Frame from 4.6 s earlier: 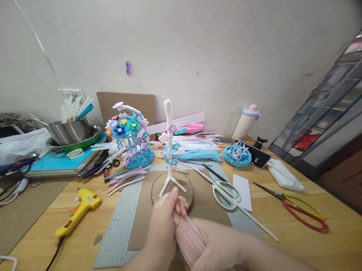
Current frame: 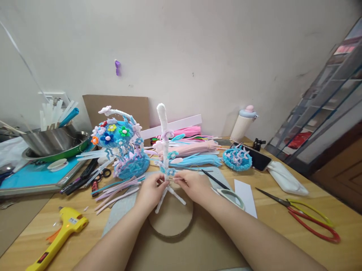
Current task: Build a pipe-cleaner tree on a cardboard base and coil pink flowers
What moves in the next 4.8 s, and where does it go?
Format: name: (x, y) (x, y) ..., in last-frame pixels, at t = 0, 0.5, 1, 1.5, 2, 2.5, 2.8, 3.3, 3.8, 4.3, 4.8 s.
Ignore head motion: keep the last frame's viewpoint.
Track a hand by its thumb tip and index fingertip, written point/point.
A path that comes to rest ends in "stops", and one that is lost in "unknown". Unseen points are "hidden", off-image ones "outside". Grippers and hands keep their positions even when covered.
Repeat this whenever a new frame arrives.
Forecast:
right hand: (177, 180)/(174, 180) (175, 177)/(177, 182) (177, 177)/(176, 177) (171, 178)/(174, 181) (168, 171)/(168, 171) (169, 178)/(173, 178) (167, 176)/(171, 178) (170, 176)/(173, 177) (174, 168)/(176, 171) (173, 176)/(174, 177) (171, 171)/(173, 174)

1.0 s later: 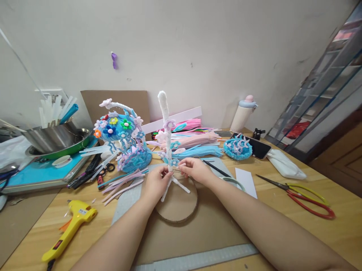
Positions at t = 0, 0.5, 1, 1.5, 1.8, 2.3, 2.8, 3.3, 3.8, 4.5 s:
right hand: (179, 167)/(179, 167) (174, 168)/(177, 171) (171, 163)/(170, 163) (171, 169)/(175, 169) (170, 167)/(174, 169) (173, 167)/(175, 168) (176, 160)/(178, 162) (175, 166)/(176, 167) stops

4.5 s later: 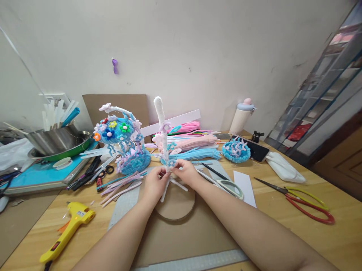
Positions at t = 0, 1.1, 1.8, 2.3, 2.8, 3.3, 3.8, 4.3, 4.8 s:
bundle of pale pink pipe cleaners: (192, 142) (192, 142) (192, 142) (192, 142) (192, 142) (192, 142) (192, 142) (192, 141) (200, 131)
left hand: (170, 171)/(168, 174) (171, 171)/(168, 174) (170, 170)/(168, 172) (170, 170)/(168, 172) (167, 171)/(166, 168) (157, 172)/(159, 170) (165, 225)/(159, 189) (160, 214)/(165, 196) (160, 214)/(170, 199)
right hand: (171, 168)/(174, 170) (171, 165)/(172, 163) (171, 167)/(173, 169) (171, 165)/(172, 166) (179, 163)/(178, 163) (186, 167)/(184, 170) (196, 153)/(194, 156) (180, 149)/(174, 142) (182, 137)/(178, 137)

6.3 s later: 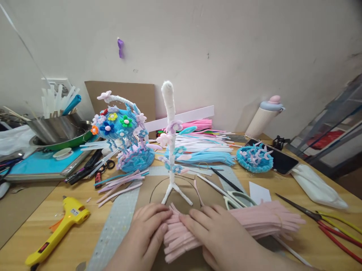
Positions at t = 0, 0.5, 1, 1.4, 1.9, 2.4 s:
bundle of pale pink pipe cleaners: (232, 227) (237, 233) (239, 231) (242, 232) (302, 194) (228, 102)
left hand: (164, 225)/(174, 215) (159, 229)/(182, 219) (160, 231)/(182, 219) (161, 228)/(178, 214) (161, 225)/(173, 213) (161, 227)/(171, 212)
right hand: (199, 243)/(180, 218) (211, 257)/(184, 227) (211, 257)/(185, 228) (209, 255)/(188, 226) (257, 191)/(226, 171) (215, 107)/(217, 92)

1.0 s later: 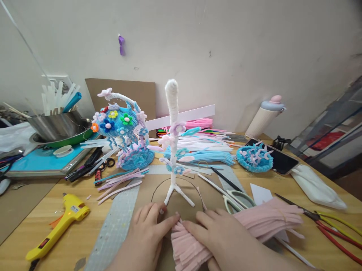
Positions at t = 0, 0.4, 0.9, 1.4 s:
bundle of pale pink pipe cleaners: (238, 230) (241, 231) (302, 193) (229, 101)
left hand: (159, 229)/(181, 217) (160, 226)/(177, 212) (160, 223)/(172, 211) (161, 225)/(171, 210)
right hand: (210, 254)/(184, 226) (207, 253)/(187, 224) (256, 191)/(226, 170) (216, 106)/(218, 90)

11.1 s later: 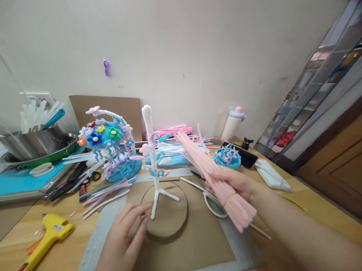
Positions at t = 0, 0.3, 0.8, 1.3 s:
bundle of pale pink pipe cleaners: (214, 179) (220, 211) (224, 242) (292, 189)
left hand: (147, 223)/(153, 211) (207, 265)/(212, 256) outside outside
right hand: (211, 170)/(210, 169) (214, 211)/(207, 196) (213, 245)/(209, 225) (265, 204)/(268, 193)

